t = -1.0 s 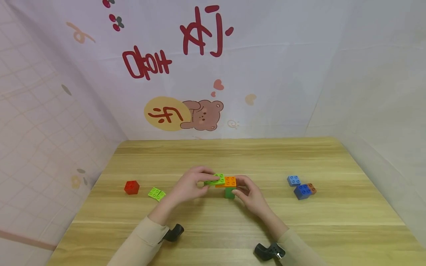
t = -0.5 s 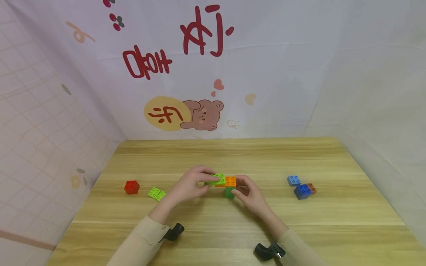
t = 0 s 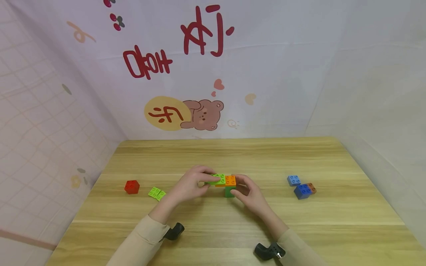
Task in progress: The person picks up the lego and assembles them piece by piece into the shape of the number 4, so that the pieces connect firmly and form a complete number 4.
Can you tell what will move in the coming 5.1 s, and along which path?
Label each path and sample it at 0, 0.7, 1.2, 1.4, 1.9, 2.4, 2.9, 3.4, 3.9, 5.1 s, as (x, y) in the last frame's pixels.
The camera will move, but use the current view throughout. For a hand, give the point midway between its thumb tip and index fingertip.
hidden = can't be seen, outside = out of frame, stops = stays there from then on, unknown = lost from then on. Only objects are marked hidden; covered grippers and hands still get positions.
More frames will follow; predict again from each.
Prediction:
left hand: (215, 184) (216, 184) (217, 183) (217, 183) (217, 183) (218, 184) (218, 185) (217, 184) (217, 183) (175, 181)

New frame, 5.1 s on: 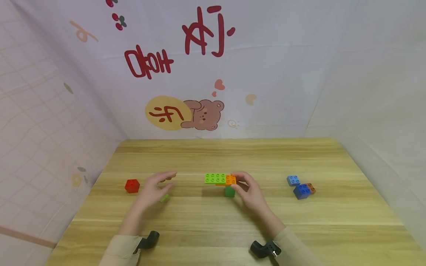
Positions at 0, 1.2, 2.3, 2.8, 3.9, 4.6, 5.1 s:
small lime green lego plate: (155, 191) (155, 191) (153, 193) (152, 192) (187, 186) (203, 183) hidden
left hand: (175, 180) (156, 191) (156, 194) (155, 194) (189, 189) (205, 185) (210, 183)

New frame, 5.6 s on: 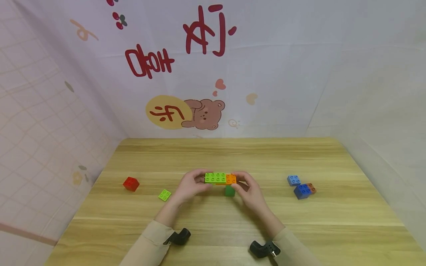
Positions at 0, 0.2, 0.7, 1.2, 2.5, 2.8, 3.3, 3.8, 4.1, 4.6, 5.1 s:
left hand: (213, 180) (212, 178) (212, 176) (212, 176) (185, 176) (175, 180) (167, 186) (164, 193) stops

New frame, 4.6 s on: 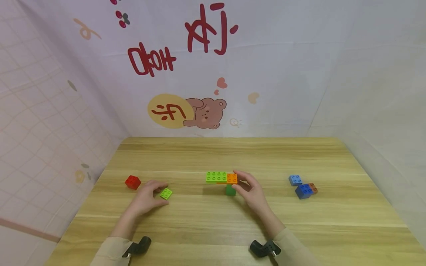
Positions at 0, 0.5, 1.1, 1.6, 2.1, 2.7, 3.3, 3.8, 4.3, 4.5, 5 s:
small lime green lego plate: (166, 194) (166, 191) (174, 188) (180, 182) (187, 172) (209, 168) (229, 172) (233, 176) stops
left hand: (168, 194) (166, 193) (173, 191) (180, 183) (186, 174) (210, 170) (230, 174) (233, 177) stops

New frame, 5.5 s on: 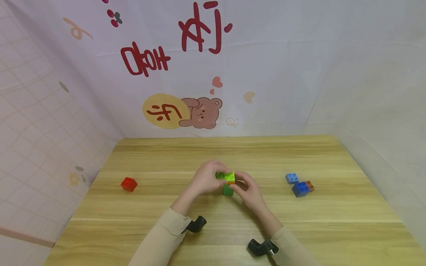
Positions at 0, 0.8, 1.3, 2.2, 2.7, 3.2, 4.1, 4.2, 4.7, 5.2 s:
left hand: (230, 178) (230, 179) (229, 179) (230, 178) (229, 178) (221, 177) (198, 175) (191, 174) (156, 170) (127, 173)

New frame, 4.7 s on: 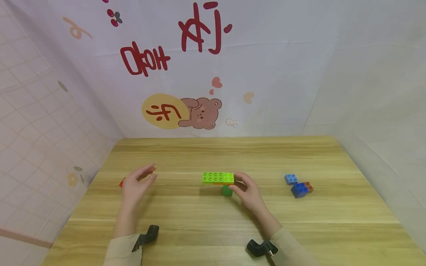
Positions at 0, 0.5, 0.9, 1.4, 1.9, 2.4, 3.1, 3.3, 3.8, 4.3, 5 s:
red lego brick: (122, 183) (122, 183) (122, 183) (122, 183) (127, 183) (129, 183) (151, 178) (158, 176) (182, 171) (196, 168) (204, 168)
left hand: (155, 170) (125, 173) (123, 178) (124, 182) (125, 183) (127, 183) (149, 178) (158, 175) (181, 171) (197, 169) (206, 169)

